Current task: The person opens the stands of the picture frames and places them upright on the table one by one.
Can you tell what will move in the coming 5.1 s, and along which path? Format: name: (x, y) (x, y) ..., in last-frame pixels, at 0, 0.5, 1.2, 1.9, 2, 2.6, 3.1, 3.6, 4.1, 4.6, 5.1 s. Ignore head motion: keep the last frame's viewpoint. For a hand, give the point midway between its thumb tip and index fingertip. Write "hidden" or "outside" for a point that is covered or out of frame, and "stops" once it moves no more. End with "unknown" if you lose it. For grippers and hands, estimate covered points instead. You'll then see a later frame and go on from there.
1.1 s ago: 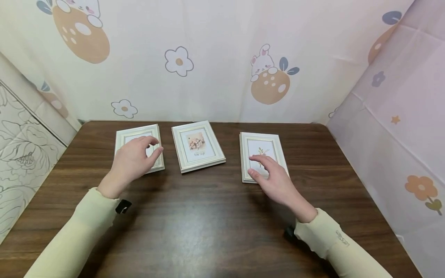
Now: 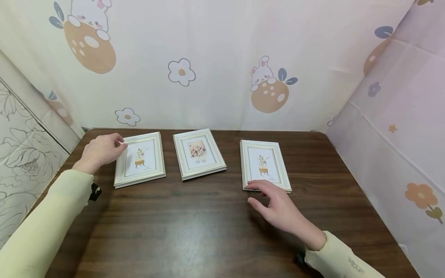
white picture frame with potted plant print: (140, 158) (140, 158) (140, 158) (140, 160) (139, 160) (139, 158) (137, 156) (135, 155) (135, 154) (137, 148) (147, 148)
left hand: (130, 143) (124, 139) (125, 144) (124, 146) (124, 146) (122, 137) (118, 130) (116, 128) (114, 125) (114, 118) (120, 117)
right hand: (254, 195) (255, 198) (251, 199) (255, 196) (257, 194) (272, 181) (279, 174) (277, 179) (271, 184) stops

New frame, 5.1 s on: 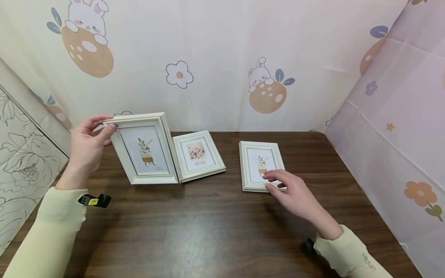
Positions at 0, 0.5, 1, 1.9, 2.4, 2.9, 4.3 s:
white picture frame with potted plant print: (145, 151) (156, 159) (165, 166) (177, 175) (182, 180) (183, 185) (178, 190)
left hand: (119, 120) (132, 125) (145, 128) (163, 132) (170, 133) (175, 134) (180, 137)
right hand: (271, 182) (266, 185) (260, 193) (253, 199) (248, 197) (237, 191) (204, 197)

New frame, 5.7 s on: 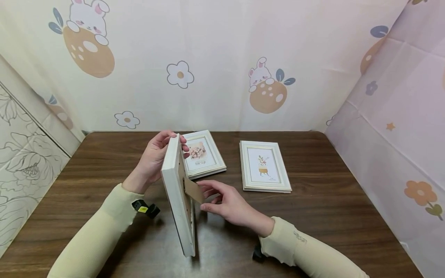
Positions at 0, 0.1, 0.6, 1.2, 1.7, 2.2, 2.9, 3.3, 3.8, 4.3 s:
white picture frame with potted plant print: (179, 192) (180, 192) (177, 193) (176, 194) (176, 194) (178, 193) (176, 188) (165, 182) (151, 170) (145, 164)
left hand: (181, 139) (181, 139) (180, 140) (179, 142) (179, 142) (178, 141) (166, 141) (149, 139) (128, 131) (116, 128)
right hand: (205, 196) (206, 196) (208, 196) (212, 195) (214, 194) (215, 195) (230, 194) (239, 194) (247, 191) (253, 187)

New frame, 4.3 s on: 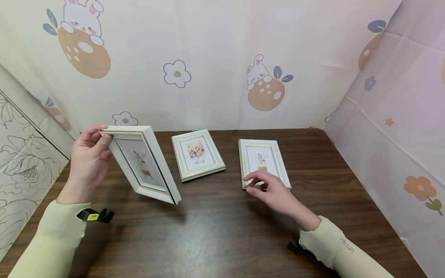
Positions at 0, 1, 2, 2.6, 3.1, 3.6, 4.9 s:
white picture frame with potted plant print: (143, 164) (137, 152) (132, 148) stops
left hand: (113, 129) (108, 124) (105, 123) (107, 123) (105, 124) (90, 119) (139, 132)
right hand: (252, 186) (265, 176) (263, 180) (263, 182) (264, 181) (266, 179) (275, 169)

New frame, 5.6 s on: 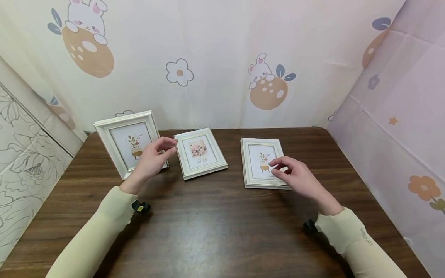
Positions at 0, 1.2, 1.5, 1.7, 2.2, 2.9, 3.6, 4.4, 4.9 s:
left hand: (182, 146) (192, 133) (190, 132) (190, 133) (187, 135) (193, 133) (193, 129) (194, 124) (191, 124)
right hand: (278, 169) (274, 172) (273, 171) (272, 172) (272, 172) (273, 174) stops

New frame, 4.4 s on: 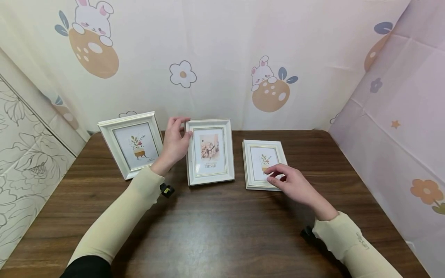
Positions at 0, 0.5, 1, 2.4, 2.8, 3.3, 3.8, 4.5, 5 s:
white picture frame with pink bouquet print: (209, 151) (208, 151) (208, 148) (204, 159) (204, 164) (203, 173) (203, 178) (206, 181) (206, 182)
left hand: (197, 125) (194, 125) (191, 124) (185, 125) (187, 127) (193, 129) (196, 132) (200, 133) (200, 134)
right hand: (274, 177) (274, 178) (274, 178) (274, 178) (267, 185) (256, 192) (241, 190) (226, 185) (224, 186)

